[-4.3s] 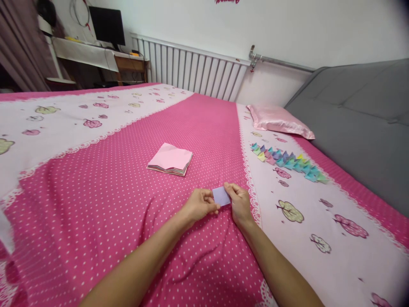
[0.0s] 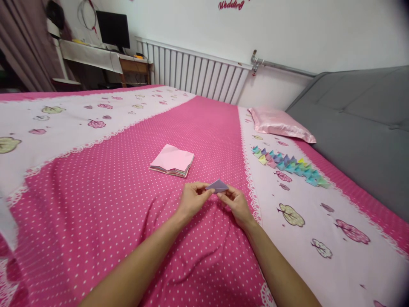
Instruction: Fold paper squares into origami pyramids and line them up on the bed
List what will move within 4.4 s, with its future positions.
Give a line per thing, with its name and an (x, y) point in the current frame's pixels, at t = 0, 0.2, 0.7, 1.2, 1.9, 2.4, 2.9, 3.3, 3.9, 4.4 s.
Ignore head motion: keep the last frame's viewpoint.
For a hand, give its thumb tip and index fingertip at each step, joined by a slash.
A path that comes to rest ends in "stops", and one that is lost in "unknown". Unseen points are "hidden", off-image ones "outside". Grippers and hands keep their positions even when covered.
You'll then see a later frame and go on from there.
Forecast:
purple origami paper: (218, 187) (218, 187) (217, 187) (218, 187) (214, 190) (215, 190) (260, 167) (254, 170) (251, 167) (251, 167)
left hand: (215, 190)/(216, 191) (216, 190)/(218, 191) (218, 193)/(220, 189) (220, 190)/(220, 189) (216, 193)/(214, 197) (220, 194)/(216, 194) (264, 163)/(257, 165) (252, 166)/(248, 170) (250, 163)/(249, 164) (256, 165)/(253, 161)
right hand: (217, 194)/(215, 189) (219, 193)/(217, 187) (221, 192)/(220, 188) (220, 192)/(220, 193) (217, 190)/(215, 184) (219, 188)/(218, 189) (263, 163)/(261, 165) (256, 164)/(254, 169) (255, 164)/(252, 169) (253, 165)/(249, 164)

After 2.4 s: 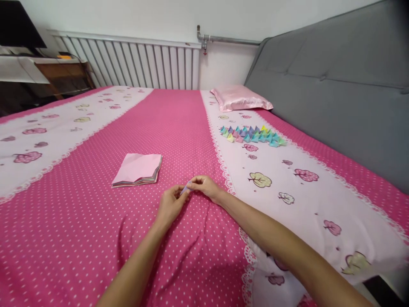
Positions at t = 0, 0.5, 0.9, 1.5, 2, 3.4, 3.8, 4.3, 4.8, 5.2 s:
purple origami paper: (186, 189) (221, 152) (219, 156) (217, 154) (216, 154) (214, 157) (213, 157) (213, 156) (214, 157) (216, 158)
left hand: (191, 191)/(190, 192) (223, 147)/(219, 151) (217, 152)/(215, 157) (213, 151)/(214, 151) (218, 151)/(216, 147) (215, 159)/(212, 149) (217, 157)/(210, 149) (215, 158)/(209, 152) (217, 160)/(217, 162) (218, 161)/(217, 164)
right hand: (187, 186)/(188, 187) (223, 147)/(223, 149) (219, 149)/(219, 155) (219, 150)/(219, 155) (217, 152)/(215, 151) (214, 157)/(211, 153) (216, 155)/(212, 153) (214, 155)/(213, 153) (216, 153)/(214, 153) (217, 152)/(218, 157)

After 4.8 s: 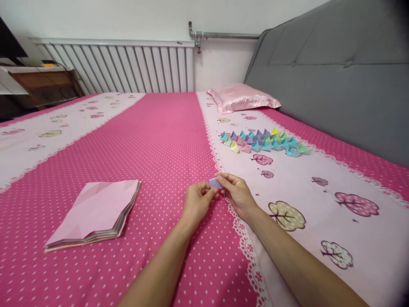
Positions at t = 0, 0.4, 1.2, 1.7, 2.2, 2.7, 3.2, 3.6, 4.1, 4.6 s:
purple origami paper: (215, 183) (218, 186) (212, 181) (210, 187) (209, 191) (206, 191) stops
left hand: (220, 188)/(220, 191) (221, 191)/(220, 194) (218, 187)/(215, 184) (210, 183)/(210, 182) (206, 183)/(208, 184) (199, 183)/(202, 183) (197, 189)/(203, 187) (199, 188)/(200, 189) (201, 194)/(205, 194) (200, 194)/(205, 193)
right hand: (218, 178)/(216, 176) (220, 178)/(222, 184) (218, 178)/(217, 177) (212, 183)/(209, 182) (211, 185)/(209, 185) (212, 187)/(211, 187) (215, 190)/(214, 189) (216, 190)/(213, 189) (212, 200)/(204, 196) (215, 197)/(206, 195)

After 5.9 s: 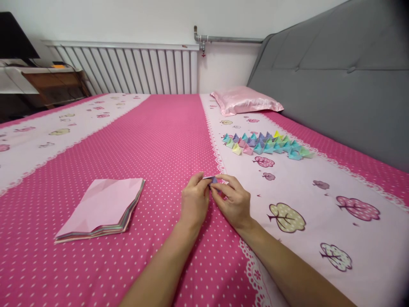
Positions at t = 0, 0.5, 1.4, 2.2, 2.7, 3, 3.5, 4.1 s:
purple origami paper: (211, 180) (212, 182) (214, 187) (209, 184) (203, 177) (204, 179) (203, 180) (209, 186)
left hand: (206, 184)/(212, 179) (206, 184)/(210, 181) (211, 188)/(214, 186) (207, 182)/(209, 182) (205, 178)/(204, 179) (208, 182)/(207, 180) (208, 188)/(207, 182) (204, 190)/(208, 187)
right hand: (215, 188)/(210, 186) (218, 188)/(213, 177) (219, 184)/(213, 177) (217, 188)/(211, 176) (209, 193)/(210, 172) (213, 188)/(210, 174) (211, 195)/(206, 173) (217, 191)/(211, 173)

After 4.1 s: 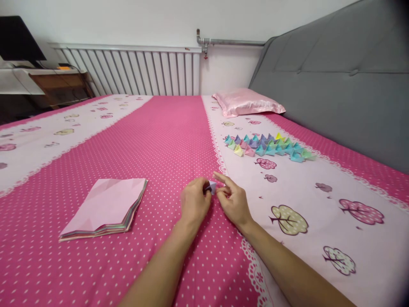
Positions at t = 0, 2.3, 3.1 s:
purple origami paper: (212, 187) (240, 164) (292, 159)
left hand: (206, 191)/(210, 188) (197, 185)/(201, 182) (197, 187)/(201, 186)
right hand: (220, 192)/(213, 173) (250, 170)/(246, 168) (303, 162)/(300, 161)

